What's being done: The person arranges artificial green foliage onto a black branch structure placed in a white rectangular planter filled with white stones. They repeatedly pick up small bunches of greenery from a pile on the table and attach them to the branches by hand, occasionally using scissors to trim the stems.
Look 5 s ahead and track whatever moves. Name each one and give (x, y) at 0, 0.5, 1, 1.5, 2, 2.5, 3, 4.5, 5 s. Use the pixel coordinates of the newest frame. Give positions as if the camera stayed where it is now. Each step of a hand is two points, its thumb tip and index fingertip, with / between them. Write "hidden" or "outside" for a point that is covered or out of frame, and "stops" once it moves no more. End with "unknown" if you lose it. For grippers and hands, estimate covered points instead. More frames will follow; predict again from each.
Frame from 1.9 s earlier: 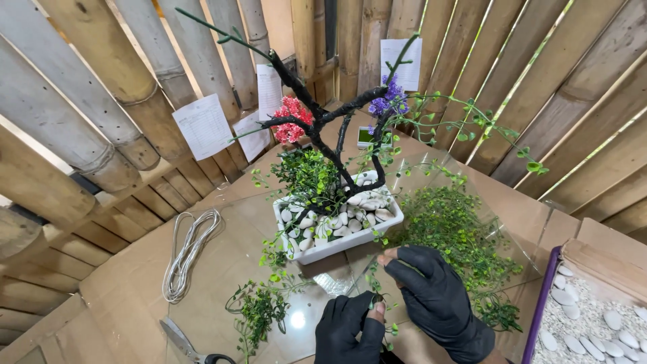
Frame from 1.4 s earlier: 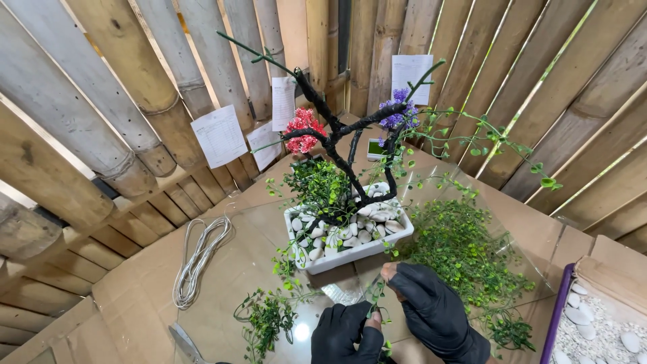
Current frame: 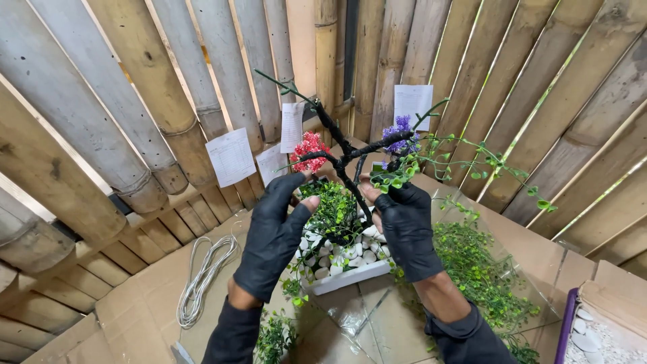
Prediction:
long green leafy sprig: (392, 176) (377, 226) (384, 187) (382, 178) (357, 196) (343, 190) (339, 195) (296, 285) (293, 284)
left hand: (316, 196)/(307, 170) (343, 178)/(341, 165) (347, 179)/(349, 174) (346, 180)/(349, 177) (345, 181)/(349, 175) (336, 181)/(339, 168) (345, 182)/(347, 172) (311, 308)/(313, 306) (319, 273)/(303, 269)
right hand: (364, 186)/(367, 186) (353, 207)/(359, 190) (346, 194)/(349, 184) (349, 195)/(353, 191) (354, 183)/(356, 176) (350, 178)/(354, 185) (353, 187)/(356, 179) (418, 318)/(422, 296) (377, 291)/(404, 262)

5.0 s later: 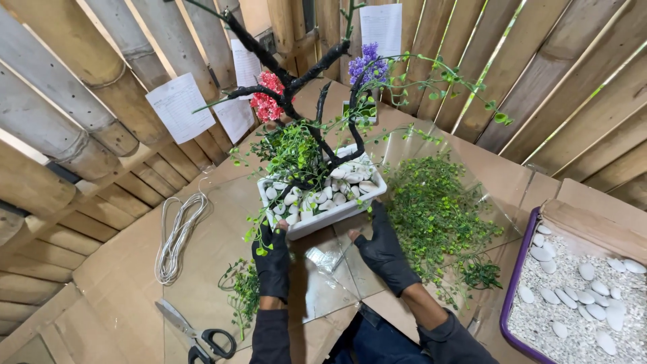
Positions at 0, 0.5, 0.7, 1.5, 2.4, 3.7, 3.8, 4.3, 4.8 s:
long green leafy sprig: (260, 231) (259, 231) (260, 231) (285, 233) (277, 241) (284, 240) (282, 239) (287, 236) (287, 236)
small yellow-green leafy sprig: hidden hidden hidden hidden hidden (470, 166) (476, 161) (478, 156) (405, 200)
left hand: (286, 217)/(272, 215) (280, 223)/(284, 227) (280, 224)/(284, 229) (289, 228)/(288, 223) (293, 232)/(268, 222) (292, 235)/(268, 220) (292, 231)/(269, 220) (303, 260)/(308, 266) (426, 213)/(420, 191)
right hand: (345, 228)/(372, 198) (353, 228)/(379, 193) (353, 228)/(378, 193) (351, 209)/(375, 178) (378, 240)/(379, 230) (484, 166)/(486, 159) (489, 162)/(492, 153) (497, 160)/(497, 150) (419, 189)/(406, 183)

